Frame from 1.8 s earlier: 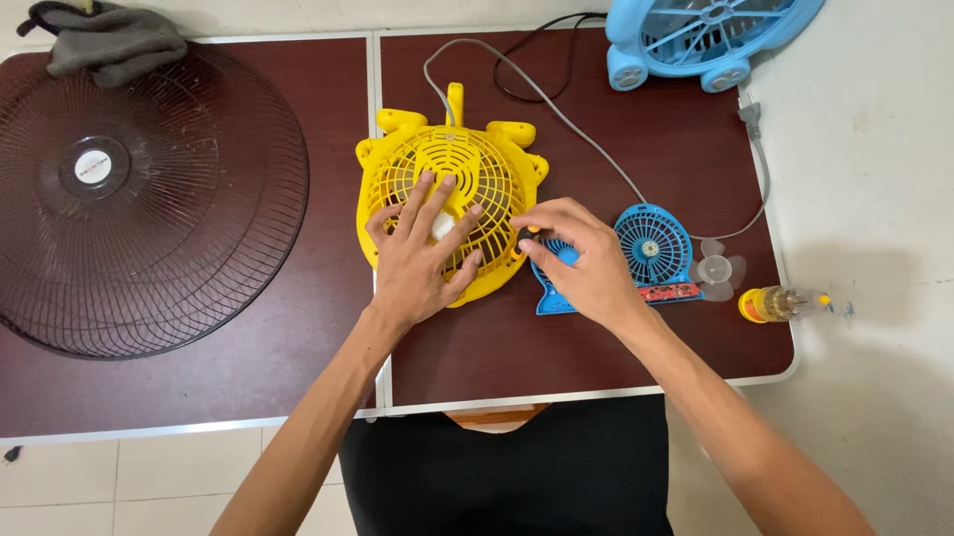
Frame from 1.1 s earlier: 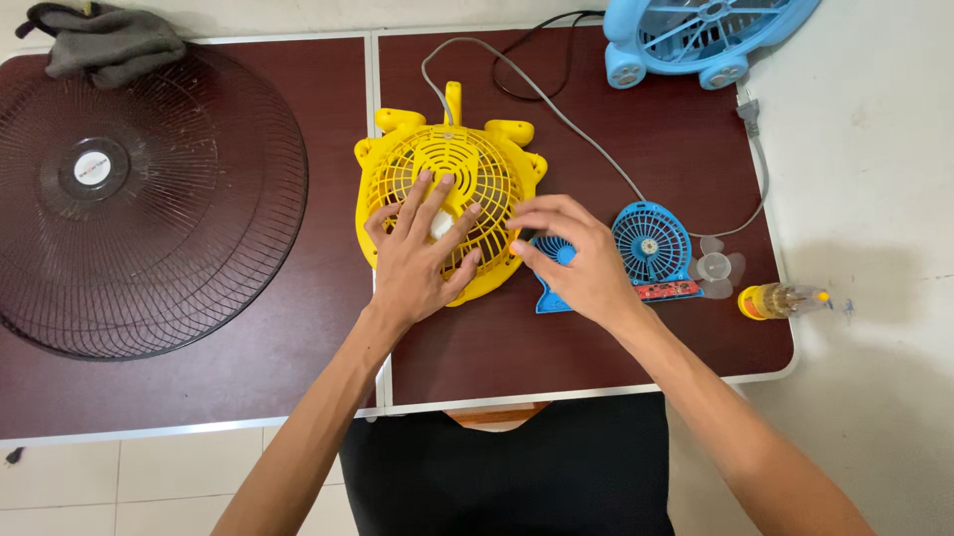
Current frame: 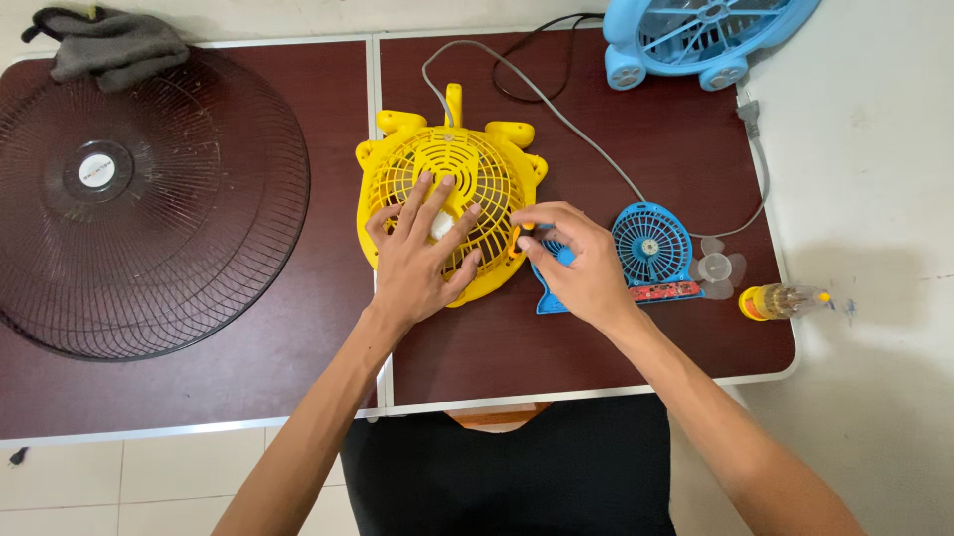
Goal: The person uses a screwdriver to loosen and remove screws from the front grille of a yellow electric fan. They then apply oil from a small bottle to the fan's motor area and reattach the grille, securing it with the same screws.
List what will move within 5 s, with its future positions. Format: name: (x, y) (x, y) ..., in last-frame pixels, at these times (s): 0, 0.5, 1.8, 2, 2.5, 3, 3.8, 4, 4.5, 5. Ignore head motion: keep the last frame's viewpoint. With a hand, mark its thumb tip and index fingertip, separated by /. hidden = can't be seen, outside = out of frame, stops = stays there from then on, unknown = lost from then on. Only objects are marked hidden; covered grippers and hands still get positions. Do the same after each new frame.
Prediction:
yellow electric fan: (447, 207) (446, 206) (447, 206) (447, 207) (454, 203) (449, 201) (442, 185) stops
orange and black screwdriver: (522, 235) (527, 235) (541, 233) (566, 231) (580, 221) (536, 219) (534, 151) (533, 177) (533, 157) (535, 171)
left hand: (475, 254)/(478, 211) (474, 254)/(478, 210) (474, 251)/(477, 206) (470, 250)/(473, 207) (423, 236)/(389, 175) (423, 241)/(379, 156) (419, 243)/(366, 169) (422, 227)/(357, 134) (453, 248)/(379, 187) (451, 260)/(367, 167)
right hand: (522, 242)/(515, 218) (527, 239)/(518, 217) (532, 240)/(526, 220) (568, 226)/(574, 209) (599, 237)/(578, 225) (532, 224)/(523, 216) (534, 163)/(535, 152) (532, 188)/(528, 179) (533, 169)/(527, 157) (534, 179)/(524, 175)

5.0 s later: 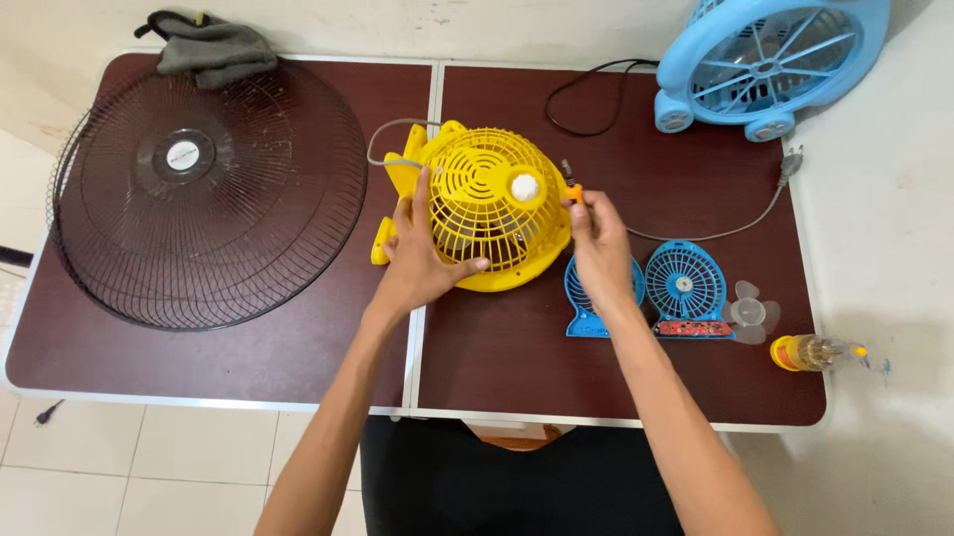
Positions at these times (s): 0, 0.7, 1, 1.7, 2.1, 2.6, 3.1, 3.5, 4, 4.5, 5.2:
yellow electric fan: (486, 205) (484, 198) (494, 210) (494, 213) (495, 215) (496, 213) (502, 214) stops
orange and black screwdriver: (575, 195) (579, 212) (580, 196) (588, 268) (553, 260) (547, 254) (549, 255) (551, 259) (548, 259) (541, 263) (540, 263)
left hand: (485, 270)/(419, 175) (494, 283)/(421, 198) (504, 272)/(438, 191) (531, 239)/(537, 193) (529, 241)/(536, 196) (527, 236)/(536, 194) (508, 226)/(526, 188) stops
right hand: (574, 202)/(564, 198) (575, 226)/(563, 222) (577, 206)/(567, 205) (577, 279)/(582, 257) (552, 274)/(549, 244) (534, 269)/(542, 242) (547, 269)/(543, 245) (542, 275)/(541, 246) (537, 269)/(537, 250) (537, 281)/(531, 260) (540, 269)/(532, 254)

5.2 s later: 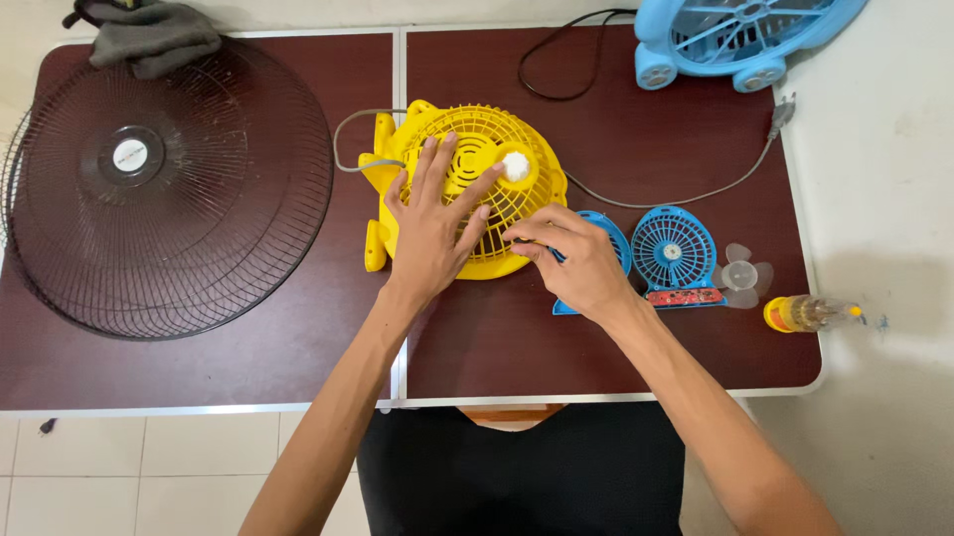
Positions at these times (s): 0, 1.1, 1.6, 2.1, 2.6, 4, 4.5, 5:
right hand: (520, 249)/(510, 234) (545, 239)/(509, 232) (521, 262)/(509, 233) (541, 250)/(504, 228) (511, 256)/(512, 242) (520, 266)/(520, 239) (537, 243)/(534, 228) (522, 248)/(537, 225)

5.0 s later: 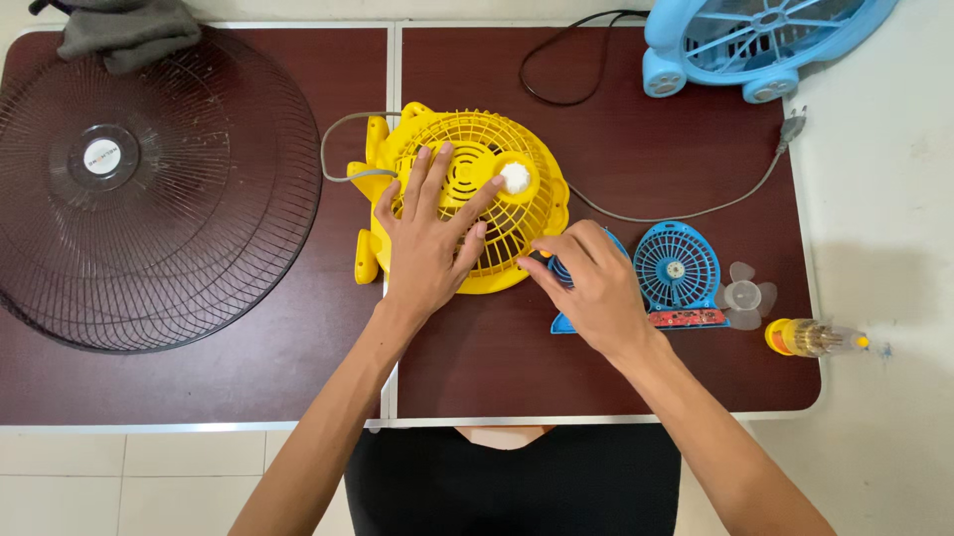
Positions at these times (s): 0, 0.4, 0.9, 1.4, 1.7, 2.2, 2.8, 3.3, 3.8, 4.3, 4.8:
orange and black screwdriver: (537, 256) (533, 253) (670, 256) (850, 332) (938, 397) (848, 383) (772, 351) (577, 321) (573, 322) (594, 328) (587, 311)
yellow screwdriver bit holder: (787, 337) (787, 337) (787, 337) (787, 337) (787, 337) (794, 331) (699, 306) (518, 309) stops
clear plastic cap with yellow tip: (838, 339) (838, 339) (838, 339) (838, 339) (838, 339) (824, 335) (721, 304) (527, 307) (525, 304) (477, 300) (470, 319)
left hand: (481, 224)/(497, 179) (481, 224)/(497, 180) (504, 230)/(516, 190) (712, 308)/(745, 277) (771, 358)/(809, 323) (822, 365)/(853, 324) (712, 339)/(739, 290) (528, 335)/(528, 288) (526, 331)/(523, 290) (496, 330)/(480, 281) (464, 348)/(467, 301)
right hand: (523, 267)/(540, 244) (521, 266)/(526, 247) (694, 273)/(673, 255) (823, 349)/(822, 318) (918, 368)/(919, 339) (836, 368)/(844, 335) (744, 331)/(740, 296) (554, 320)/(538, 289) (552, 320)/(536, 292) (570, 323)/(557, 296) (572, 321)/(562, 297)

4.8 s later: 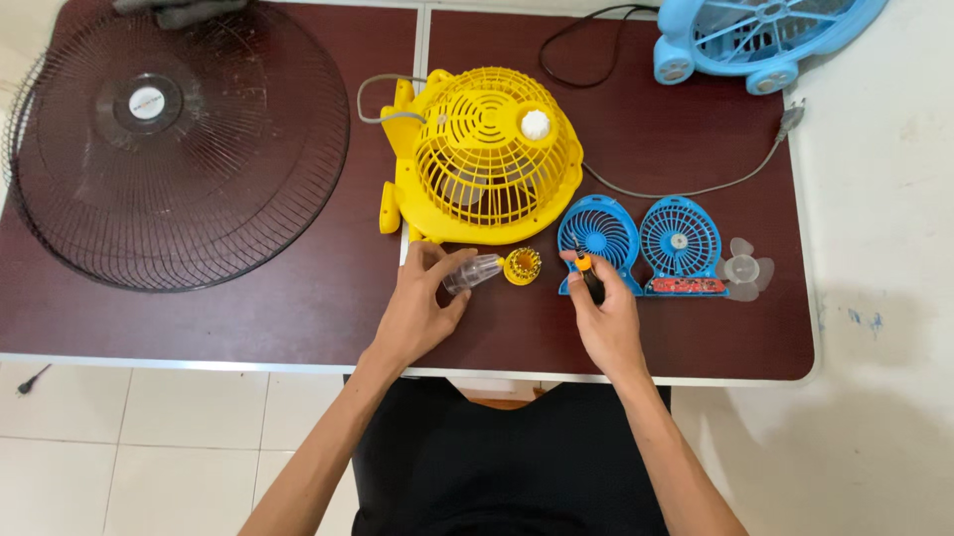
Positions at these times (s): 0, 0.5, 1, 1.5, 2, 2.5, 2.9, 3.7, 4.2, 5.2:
orange and black screwdriver: (586, 268) (578, 268) (552, 280) (552, 292) stops
clear plastic cap with yellow tip: (474, 272) (476, 267) (474, 252) stops
left hand: (467, 298)/(472, 252) (474, 304)/(470, 250) (497, 289)/(498, 244) (504, 291)/(510, 259) (503, 293)/(511, 264) stops
right hand: (571, 276)/(563, 255) (565, 278)/(559, 256) (521, 290)/(537, 245) (525, 297)/(531, 258) stops

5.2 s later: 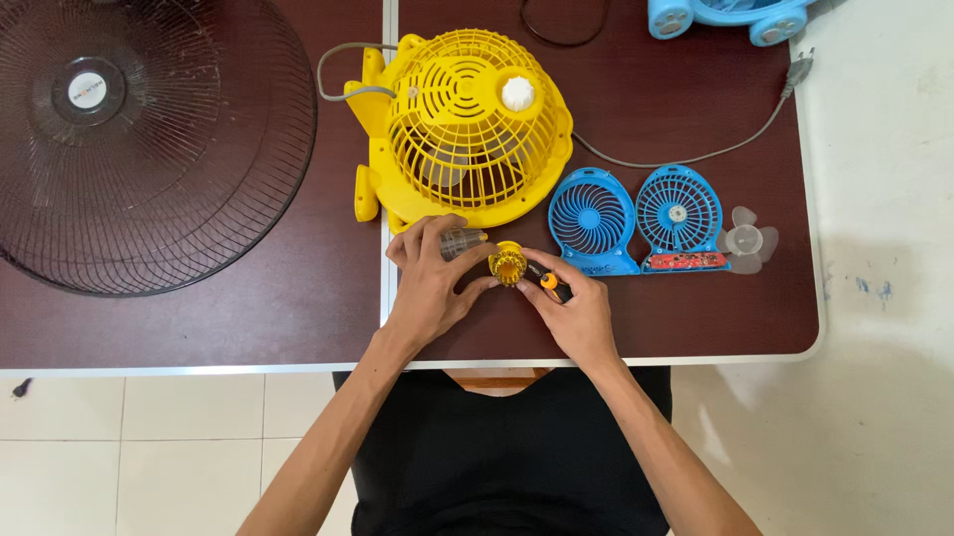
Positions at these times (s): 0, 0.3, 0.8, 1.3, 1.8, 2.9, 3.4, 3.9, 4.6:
right hand: (520, 287)/(523, 250) (518, 284)/(523, 248) (518, 281)/(524, 246) (521, 280)/(525, 248) (519, 279)/(526, 251) (520, 274)/(519, 256) (519, 277)/(520, 264) (524, 278)/(525, 266) (529, 284)/(529, 270)

